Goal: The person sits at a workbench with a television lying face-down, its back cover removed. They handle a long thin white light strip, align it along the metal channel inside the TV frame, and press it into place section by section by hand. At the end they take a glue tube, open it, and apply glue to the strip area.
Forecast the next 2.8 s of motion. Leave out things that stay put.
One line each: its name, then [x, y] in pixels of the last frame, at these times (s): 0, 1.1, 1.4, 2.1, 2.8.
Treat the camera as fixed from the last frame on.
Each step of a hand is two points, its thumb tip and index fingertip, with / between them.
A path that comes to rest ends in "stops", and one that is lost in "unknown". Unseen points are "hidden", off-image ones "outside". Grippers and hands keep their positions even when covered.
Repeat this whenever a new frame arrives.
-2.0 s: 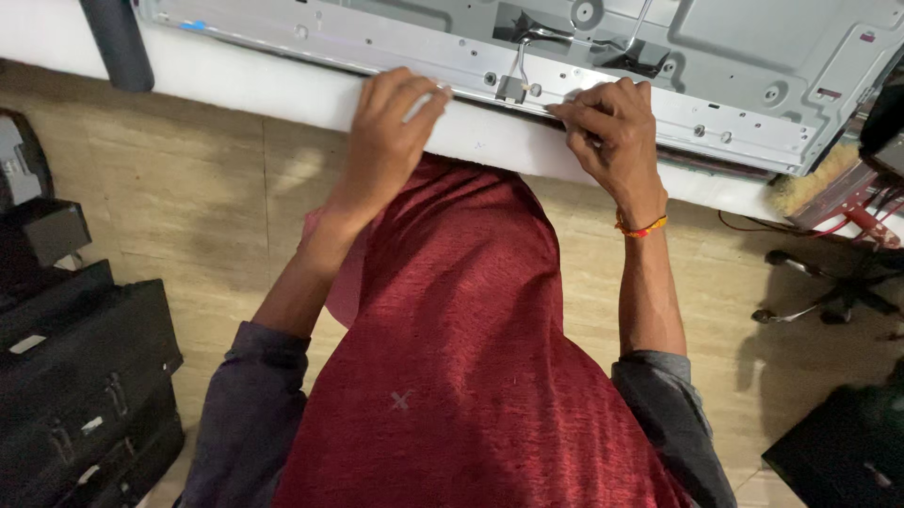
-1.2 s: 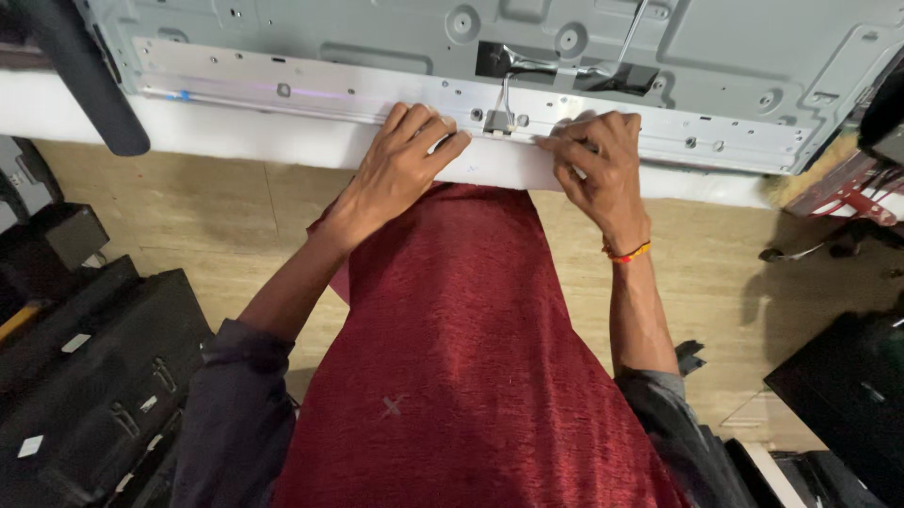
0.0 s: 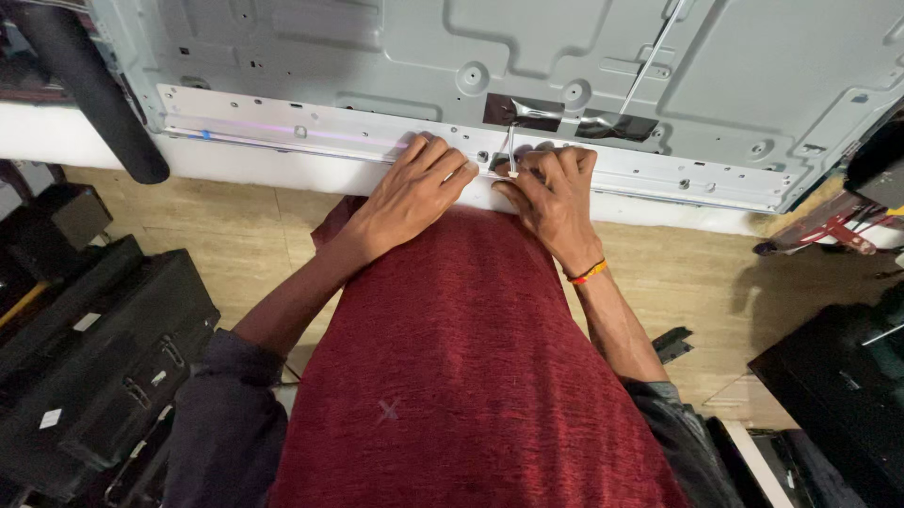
long thin white light strip: [483, 174] [494, 208] stops
left hand: [457, 182]/[473, 163] [470, 216]/[481, 201] [459, 218]/[468, 206] stops
right hand: [500, 186]/[508, 175] [518, 214]/[527, 206] stops

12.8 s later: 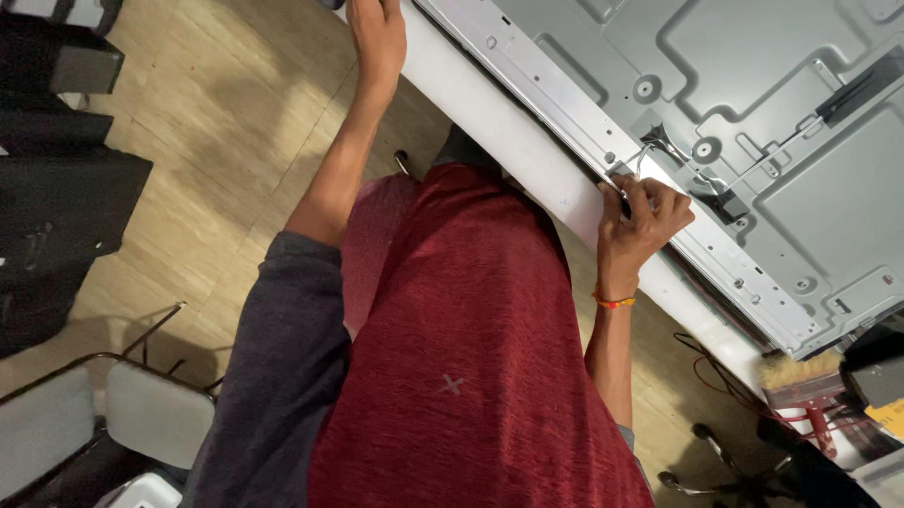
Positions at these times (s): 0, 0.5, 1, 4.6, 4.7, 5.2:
long thin white light strip: [579, 155] [580, 154] [582, 155] [594, 164] stops

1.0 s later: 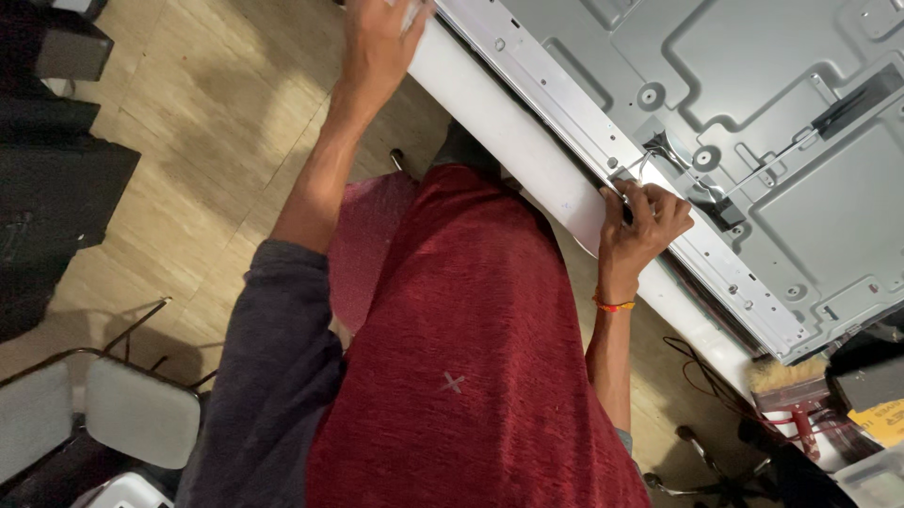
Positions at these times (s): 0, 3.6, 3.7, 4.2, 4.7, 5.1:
long thin white light strip: [582, 159] [593, 169] [594, 176] [590, 174] [593, 180] [598, 179]
right hand: [603, 189]/[617, 186] [604, 191]/[619, 186] [603, 191]/[618, 186] [596, 204]/[613, 186] [669, 263]/[684, 259] [656, 251]/[670, 246]

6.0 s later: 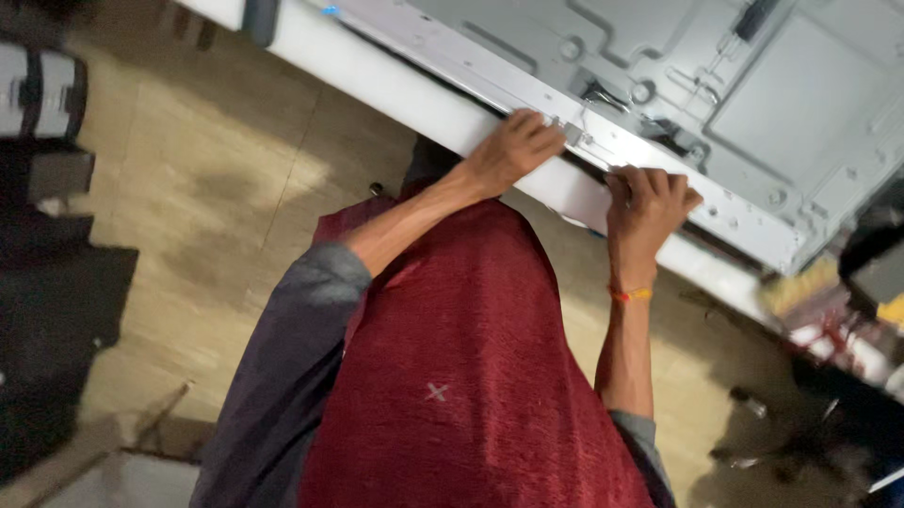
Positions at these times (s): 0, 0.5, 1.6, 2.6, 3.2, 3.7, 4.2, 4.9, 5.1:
blue adhesive backing film: [329, 11] [329, 11] [361, 36] [406, 64] hidden hidden [456, 64] [435, 78] [438, 85]
left hand: [539, 152]/[561, 137] [568, 165]/[570, 152] [584, 158]/[580, 155] [573, 166]/[571, 162] [567, 165]/[572, 161] [580, 162]/[590, 158] [334, 53]/[336, 39] [362, 61]/[373, 41] [371, 73]/[382, 55]
right hand: [614, 174]/[617, 173] [348, 35]/outside [372, 48]/[374, 34] [418, 83]/[425, 71] [378, 68]/[380, 35] [393, 63]/[392, 55] [391, 68]/[391, 54] [436, 69]/[420, 31] [422, 93]/[420, 55]

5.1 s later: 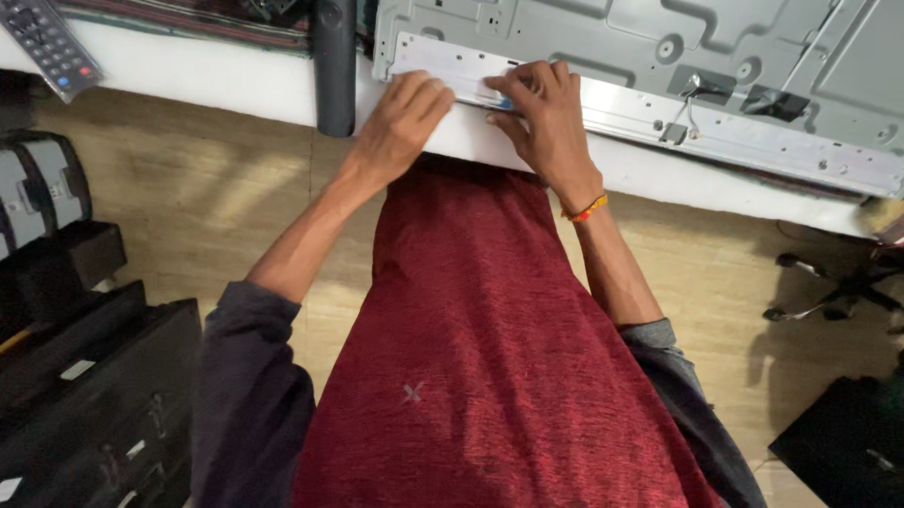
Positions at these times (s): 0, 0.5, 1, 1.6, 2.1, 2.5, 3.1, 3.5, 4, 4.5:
blue adhesive backing film: [506, 104] [509, 109] [619, 134] [610, 134] [610, 134] [592, 134] [567, 133] [611, 150] [698, 169] [698, 169]
left hand: [435, 112]/[446, 93] [454, 115]/[467, 94] [458, 118]/[468, 102] [477, 118]/[496, 99] [492, 117]/[498, 103] [511, 126]/[518, 112] [521, 128]/[540, 119] [511, 133]/[530, 121] [506, 137]/[521, 126] [518, 135]/[536, 124]
right hand: [494, 119]/[489, 84] [494, 114]/[498, 107] [628, 143]/[632, 131] [502, 115]/[505, 106] [518, 127]/[528, 107] [574, 135]/[581, 129] [572, 141]/[580, 137] [623, 154]/[631, 152] [562, 157]/[581, 135] [552, 140]/[559, 132]

